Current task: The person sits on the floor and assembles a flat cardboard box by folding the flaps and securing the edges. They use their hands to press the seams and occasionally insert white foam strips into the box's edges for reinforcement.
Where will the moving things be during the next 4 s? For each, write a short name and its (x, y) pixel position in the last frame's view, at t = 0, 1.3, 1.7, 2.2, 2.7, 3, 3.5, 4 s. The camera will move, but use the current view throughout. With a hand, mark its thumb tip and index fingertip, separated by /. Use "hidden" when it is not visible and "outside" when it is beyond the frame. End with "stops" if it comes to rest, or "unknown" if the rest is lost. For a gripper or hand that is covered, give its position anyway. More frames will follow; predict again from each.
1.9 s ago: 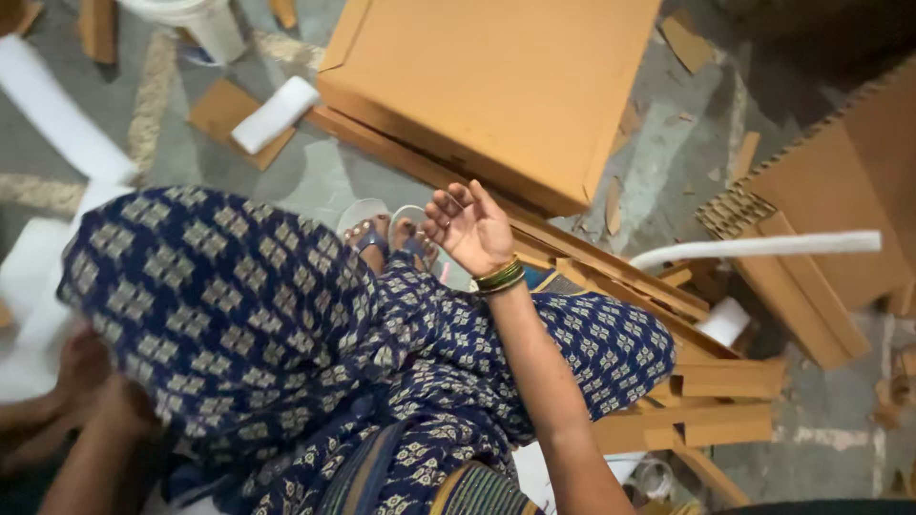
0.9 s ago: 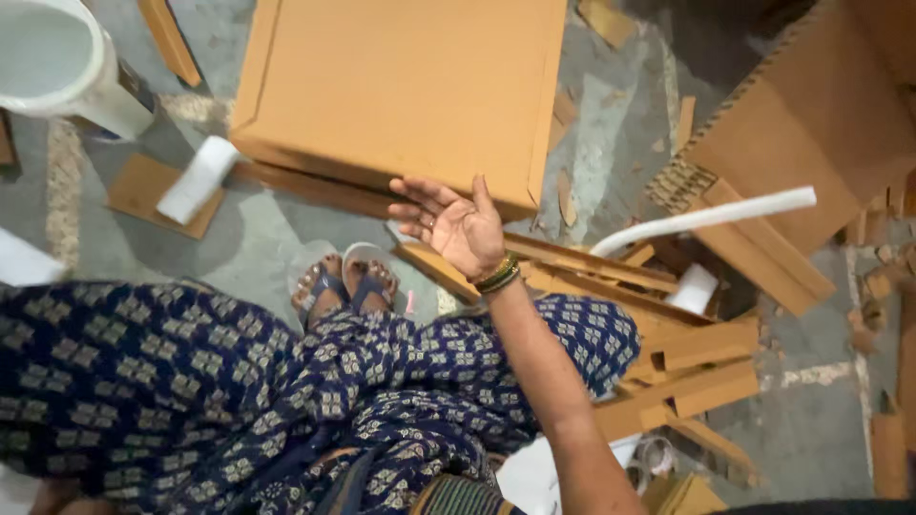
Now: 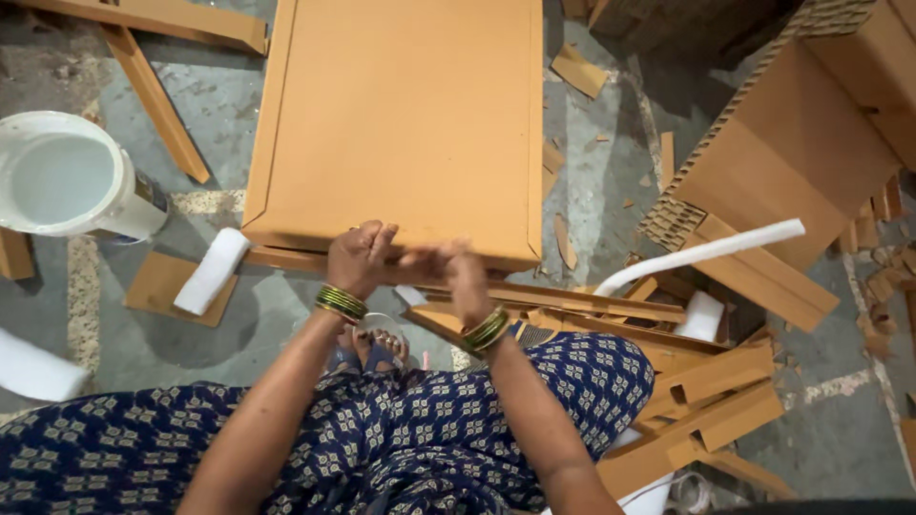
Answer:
long cardboard angle strip: (479, 288) (479, 288) (479, 288) (479, 288) (479, 288) (479, 288) (432, 268) (460, 268)
bunch of notched cardboard strips: (694, 408) (694, 408) (699, 384) (692, 388) (704, 385) (704, 379) (683, 412) (683, 412)
left hand: (395, 229)/(390, 243) (414, 260)/(397, 276) (418, 279)/(415, 259) (400, 269)/(396, 270) (402, 283)/(406, 282) (417, 285)/(417, 284) (456, 360)/(463, 357) (449, 321)/(451, 315)
right hand: (456, 244)/(421, 252) (560, 251)/(559, 232) (631, 360)/(668, 357) (600, 346)/(616, 339) (643, 358)/(648, 349) (657, 351)/(655, 339) (544, 285)/(542, 267) (561, 256)/(559, 253)

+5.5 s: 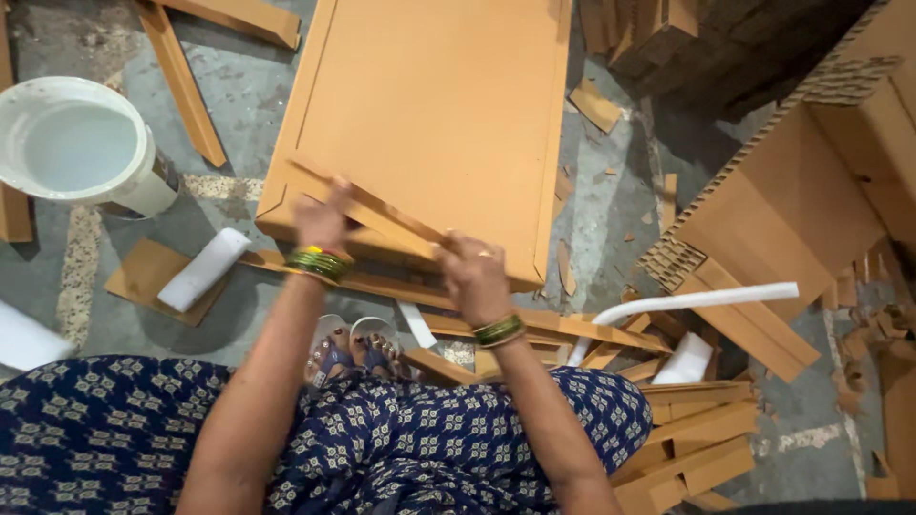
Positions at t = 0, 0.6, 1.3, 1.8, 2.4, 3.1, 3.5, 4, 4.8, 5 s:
short cardboard angle strip: (375, 215) (392, 227) (394, 243) (495, 174) (512, 177) (510, 176) (509, 178) (487, 178) (335, 216) (393, 256)
left hand: (344, 177)/(339, 185) (386, 203)/(383, 202) (298, 158)/(304, 160) (448, 243)/(445, 238) (457, 254)/(457, 245) (463, 262)/(451, 255) (465, 281)/(472, 275) (450, 263)/(442, 231) (290, 163)/(290, 160) (372, 188)/(367, 189)
right hand: (446, 267)/(436, 250) (449, 284)/(445, 260) (465, 293)/(460, 268) (497, 247)/(503, 224) (504, 246)/(511, 224) (503, 247)/(510, 224) (501, 247)/(509, 225) (477, 263)/(492, 226) (540, 243)/(539, 236) (520, 246)/(511, 248)

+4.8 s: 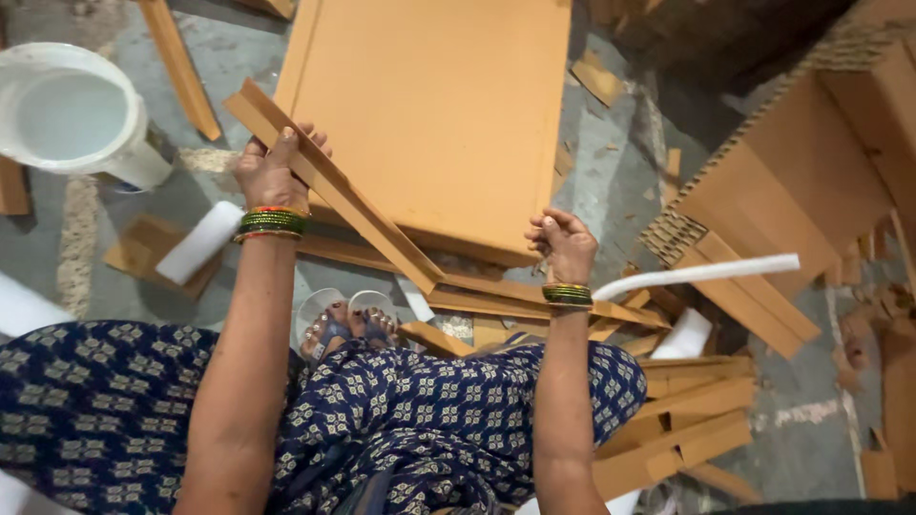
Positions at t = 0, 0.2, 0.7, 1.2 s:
short cardboard angle strip: (336, 186) (390, 231) (426, 261) (529, 235)
left hand: (289, 129)/(289, 126) (375, 157)/(370, 158) (462, 216)/(464, 226) (446, 237)/(438, 241)
right hand: (547, 218)/(547, 211) (527, 221)/(517, 223) (492, 224)/(507, 198) (644, 217)/(644, 215)

